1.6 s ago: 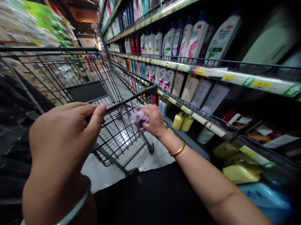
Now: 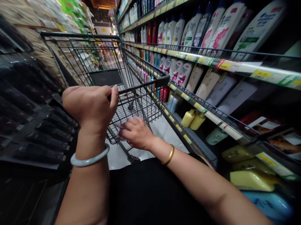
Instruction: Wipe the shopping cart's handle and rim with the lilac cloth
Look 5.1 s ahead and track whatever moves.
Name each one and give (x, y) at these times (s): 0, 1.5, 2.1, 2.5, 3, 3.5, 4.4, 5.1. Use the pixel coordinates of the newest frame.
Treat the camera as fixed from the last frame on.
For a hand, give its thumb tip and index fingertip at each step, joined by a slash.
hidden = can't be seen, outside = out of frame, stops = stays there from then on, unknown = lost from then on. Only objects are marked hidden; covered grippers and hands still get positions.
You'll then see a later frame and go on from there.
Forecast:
black wire shopping cart: (115, 83) (109, 92) (90, 93) (92, 91) (106, 84) (117, 81) (137, 89) (134, 92)
lilac cloth: (122, 133) (129, 108) (120, 114) (120, 123) (146, 115) (152, 107) (151, 117) (151, 123)
left hand: (117, 85)/(110, 102) (87, 101)/(88, 112) (50, 112)/(57, 121) (74, 104)/(80, 101) (156, 90)/(137, 103) (151, 100)/(132, 109) (149, 105)/(129, 117) (144, 105)/(122, 118)
right hand: (125, 132)/(123, 129) (133, 112)/(128, 109) (125, 121)/(122, 113) (124, 129)/(121, 120) (149, 117)/(148, 110) (154, 108)/(156, 102) (153, 119)/(152, 112) (152, 123)/(152, 117)

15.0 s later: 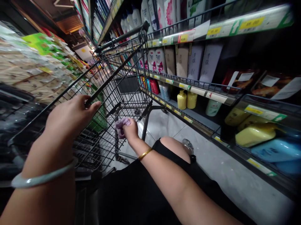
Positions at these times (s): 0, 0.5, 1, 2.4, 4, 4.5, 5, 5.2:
black wire shopping cart: (101, 106) (102, 102) (100, 107) (103, 116) (110, 116) (114, 110) (117, 108) (114, 108)
lilac cloth: hidden hidden (127, 115) (131, 98) (129, 93) (142, 85) (145, 75) (122, 92)
left hand: (101, 102)/(89, 102) (99, 100)/(90, 108) (95, 106)/(85, 119) (65, 120)/(62, 138) (47, 128)/(46, 145) (105, 87)/(105, 107) (100, 90)/(102, 107) (99, 91)/(102, 107)

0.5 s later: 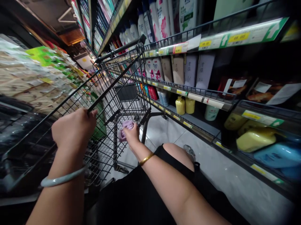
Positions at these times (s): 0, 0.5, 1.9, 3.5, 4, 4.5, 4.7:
black wire shopping cart: (101, 112) (99, 117) (101, 127) (109, 126) (113, 121) (115, 119) (113, 119)
lilac cloth: hidden (125, 125) (129, 109) (127, 104) (139, 96) (142, 87) (120, 105)
left hand: (97, 111)/(89, 119) (94, 117)/(84, 130) (63, 134)/(59, 152) (44, 143)/(42, 161) (103, 99)/(104, 118) (99, 103)/(100, 118) (98, 104)/(101, 118)

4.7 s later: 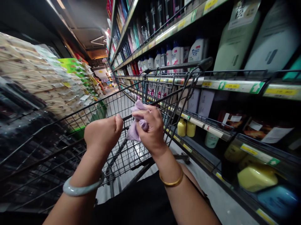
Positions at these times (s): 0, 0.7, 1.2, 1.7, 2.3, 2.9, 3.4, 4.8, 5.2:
black wire shopping cart: (125, 131) (126, 130) (126, 130) (124, 133) (119, 138) (120, 136) (119, 139) (91, 147) (92, 149)
lilac cloth: (138, 122) (177, 103) (174, 110) (171, 115) (151, 125) (155, 126) (148, 133) (127, 153) (127, 156)
left hand: (118, 117)/(114, 129) (116, 119)/(112, 132) (117, 119)/(113, 133) (118, 118)/(115, 132) (117, 117)/(116, 129) (117, 115)/(116, 125) (115, 115)/(116, 126) (98, 127)/(106, 126) (96, 127)/(105, 126)
right hand: (144, 116)/(139, 112) (179, 102)/(181, 97) (178, 109)/(178, 105) (172, 116)/(172, 111) (154, 126)/(152, 123) (158, 128)/(154, 122) (151, 133)/(146, 128) (118, 170)/(120, 171) (121, 171)/(124, 172)

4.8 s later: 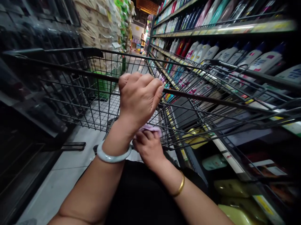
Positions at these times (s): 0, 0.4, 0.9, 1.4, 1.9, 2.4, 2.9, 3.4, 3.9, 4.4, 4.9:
black wire shopping cart: (136, 103) (136, 106) (142, 106) (148, 105) (152, 105) (152, 105) (151, 105) (151, 105) (151, 104) (161, 105) (165, 102)
lilac cloth: (150, 130) (147, 133) (145, 139) (154, 134) (182, 126) (203, 127) (214, 129) (194, 130) (181, 129) (199, 127) (212, 125)
left hand: (164, 87)/(161, 90) (162, 86)/(160, 91) (172, 84)/(168, 90) (180, 88)/(176, 92) (179, 88)/(173, 90) (178, 87)/(173, 88) (178, 88)/(171, 89) (177, 93)/(173, 88) (173, 92)/(174, 85) (187, 99)/(190, 88) (186, 98)/(189, 87)
right hand: (135, 140)/(135, 142) (136, 143)/(137, 145) (142, 147)/(142, 147) (153, 143)/(152, 143) (183, 133)/(180, 133) (201, 133)/(200, 124) (210, 134)/(211, 126) (197, 134)/(194, 128) (186, 136)/(181, 130) (202, 133)/(199, 126) (212, 132)/(212, 124)

